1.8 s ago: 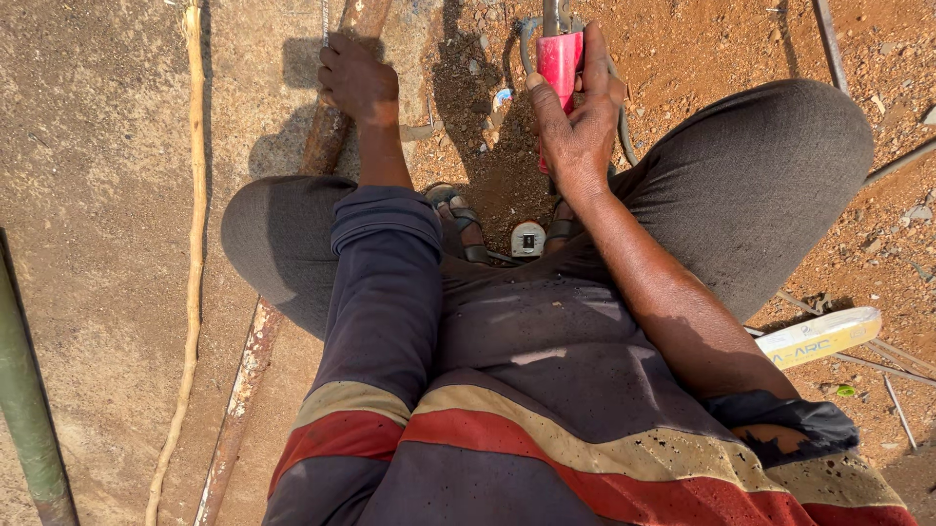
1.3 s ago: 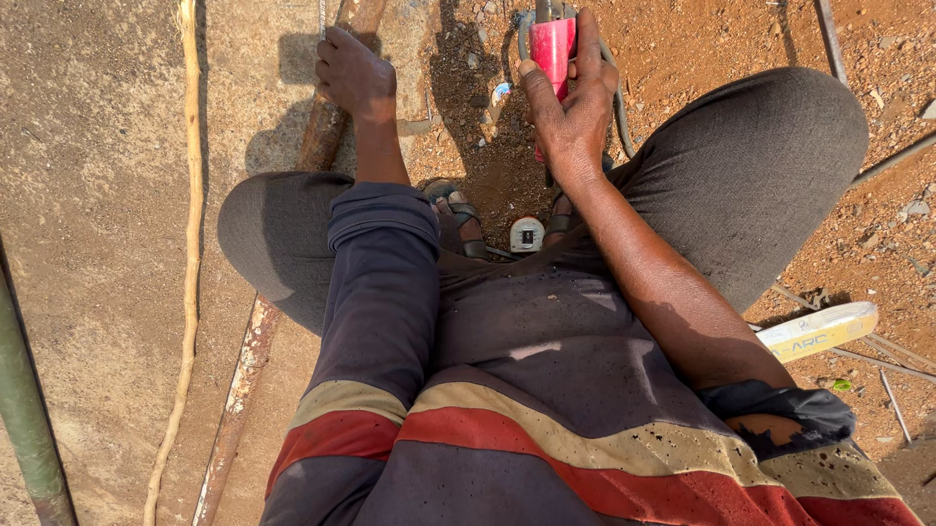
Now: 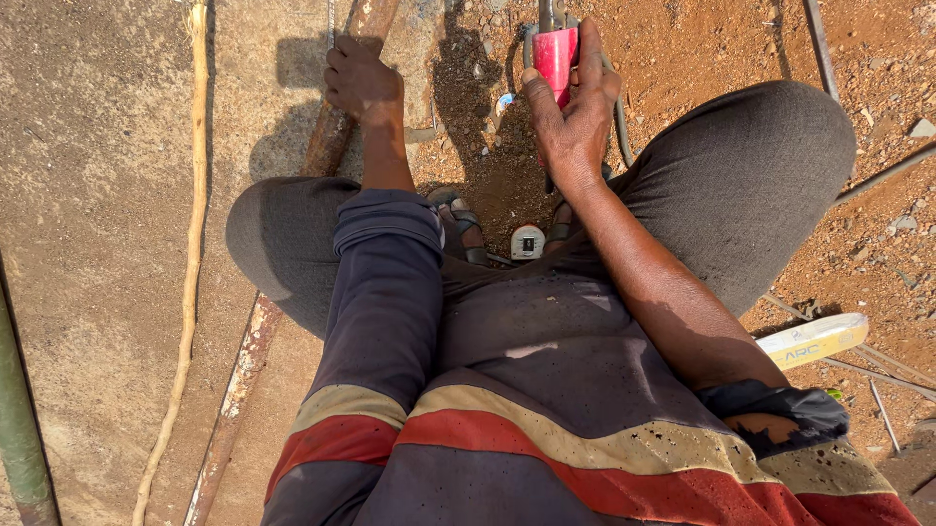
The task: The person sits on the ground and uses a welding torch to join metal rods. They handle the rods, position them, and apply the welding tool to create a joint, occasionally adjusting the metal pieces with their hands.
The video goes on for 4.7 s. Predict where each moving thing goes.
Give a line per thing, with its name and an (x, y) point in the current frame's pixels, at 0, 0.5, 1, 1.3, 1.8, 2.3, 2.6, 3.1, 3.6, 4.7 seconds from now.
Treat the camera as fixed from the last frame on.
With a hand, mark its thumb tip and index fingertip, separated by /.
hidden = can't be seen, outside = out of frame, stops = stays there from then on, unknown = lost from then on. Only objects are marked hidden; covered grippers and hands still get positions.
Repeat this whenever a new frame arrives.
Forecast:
left hand: (382, 63)/(333, 31) (374, 53)/(338, 30) (392, 56)/(333, 16) (393, 45)/(338, 15) (382, 51)/(343, 30) (379, 52)/(343, 33) (379, 50)/(340, 30) (383, 51)/(343, 27) stops
right hand: (533, 80)/(596, 27) (534, 80)/(593, 29) (537, 67)/(607, 11) (519, 94)/(594, 29) (516, 92)/(587, 29) (512, 91)/(582, 27) (512, 91)/(582, 29) (517, 85)/(592, 24) (515, 91)/(583, 29) (512, 84)/(581, 23)

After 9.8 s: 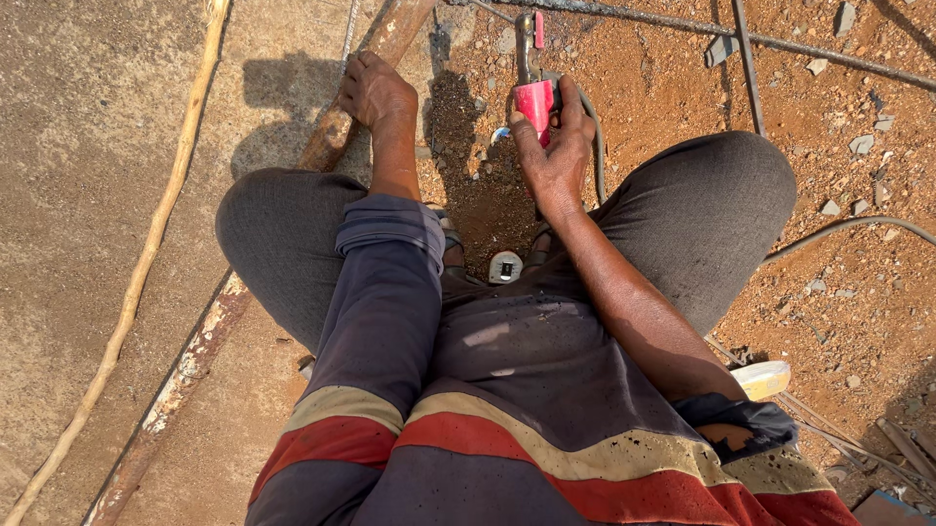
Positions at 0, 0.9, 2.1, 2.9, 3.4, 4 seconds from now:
red-handled welding electrode holder: (534, 107) (532, 107) (530, 103) (605, 106) (576, 118) (584, 126)
long rusty metal pipe: (328, 140) (326, 142) (324, 145) (313, 161) (321, 181) (367, 165)
left hand: (401, 88)/(353, 49) (400, 86)/(350, 47) (397, 88)/(352, 48) (381, 87)/(344, 52) (387, 112)/(341, 65) (410, 133)/(396, 93)
right hand: (519, 121)/(572, 80) (518, 122)/(570, 81) (515, 116)/(570, 74) (611, 107)/(638, 88) (594, 109)/(589, 100) (597, 116)/(597, 108)

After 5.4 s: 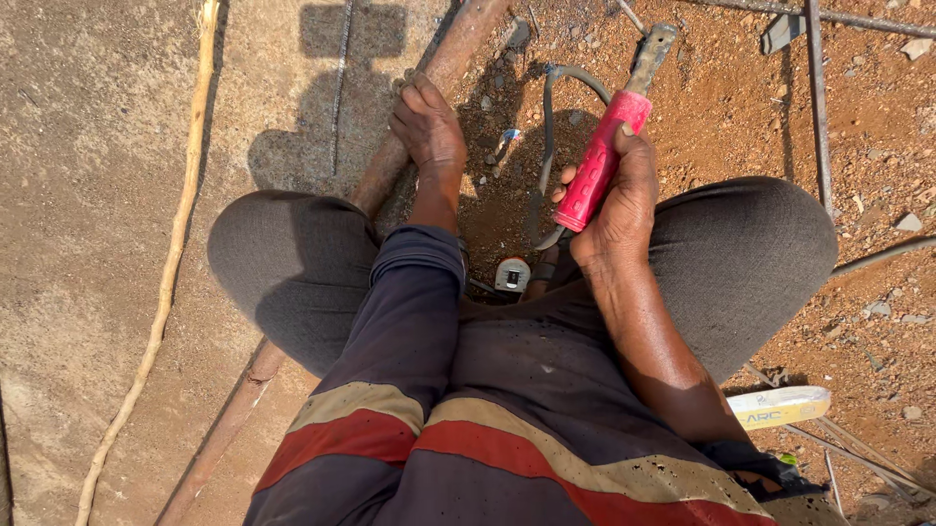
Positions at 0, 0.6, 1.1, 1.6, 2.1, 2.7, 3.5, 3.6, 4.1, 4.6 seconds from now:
red-handled welding electrode holder: (614, 136) (619, 136) (633, 144) (660, 143) (648, 134) (639, 97) (792, 259) (708, 284) (692, 320) (760, 335)
short thin silvery metal rod: (341, 76) (341, 76) (341, 76) (468, 78) (462, 70) (470, 49) (450, 23) (455, 38) (477, 54) (475, 59)
left hand: (435, 99)/(415, 66) (386, 57)/(370, 60) (359, 62)/(348, 52) (439, 93)/(440, 69) (441, 101)/(434, 74) (437, 69)/(433, 49) (440, 36)/(418, 15) (428, 54)/(413, 48) (410, 54)/(401, 51) (448, 49)/(432, 37)
right hand: (631, 128)/(615, 130) (636, 127)/(613, 138) (656, 135)/(627, 145) (681, 139)/(666, 143) (664, 128)/(658, 116) (654, 89)/(648, 91) (804, 252)/(805, 243) (706, 266)/(712, 264) (679, 315)/(688, 316) (775, 340)/(790, 365)

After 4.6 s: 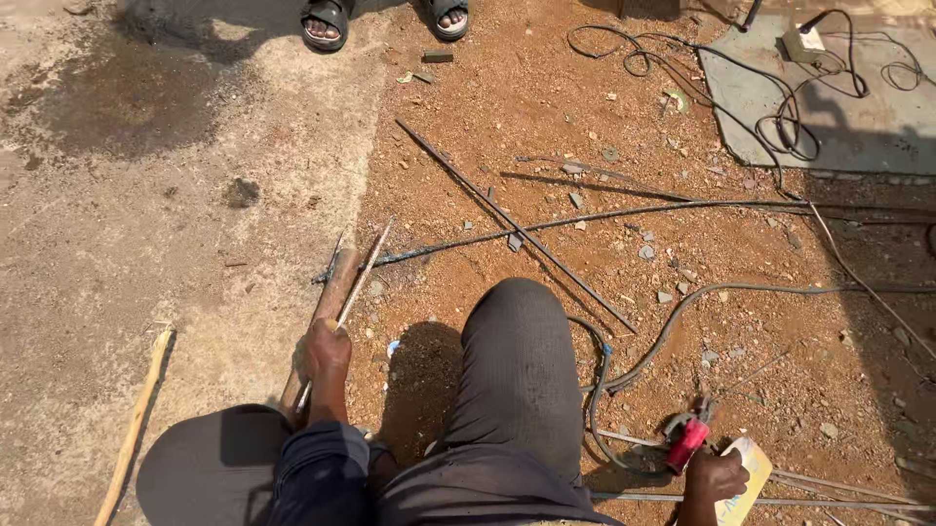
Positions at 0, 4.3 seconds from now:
short thin silvery metal rod: (348, 310) (372, 314)
left hand: (341, 330)/(329, 328) (364, 324)/(367, 312)

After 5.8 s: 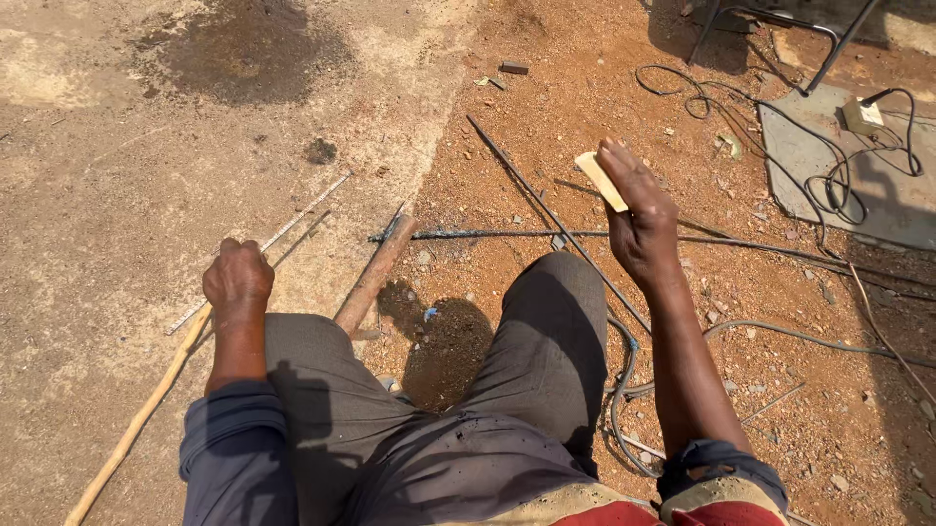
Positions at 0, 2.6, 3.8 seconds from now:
short thin silvery metal rod: (263, 247) (278, 249) (332, 231)
yellow-orange banknote: (601, 181) (618, 486) hidden
left hand: (253, 263)/(257, 262) (263, 258)/(268, 253) (310, 235)/(316, 230)
right hand: (612, 190)/(606, 161) (653, 482)/(639, 439) (599, 446)/(590, 434)

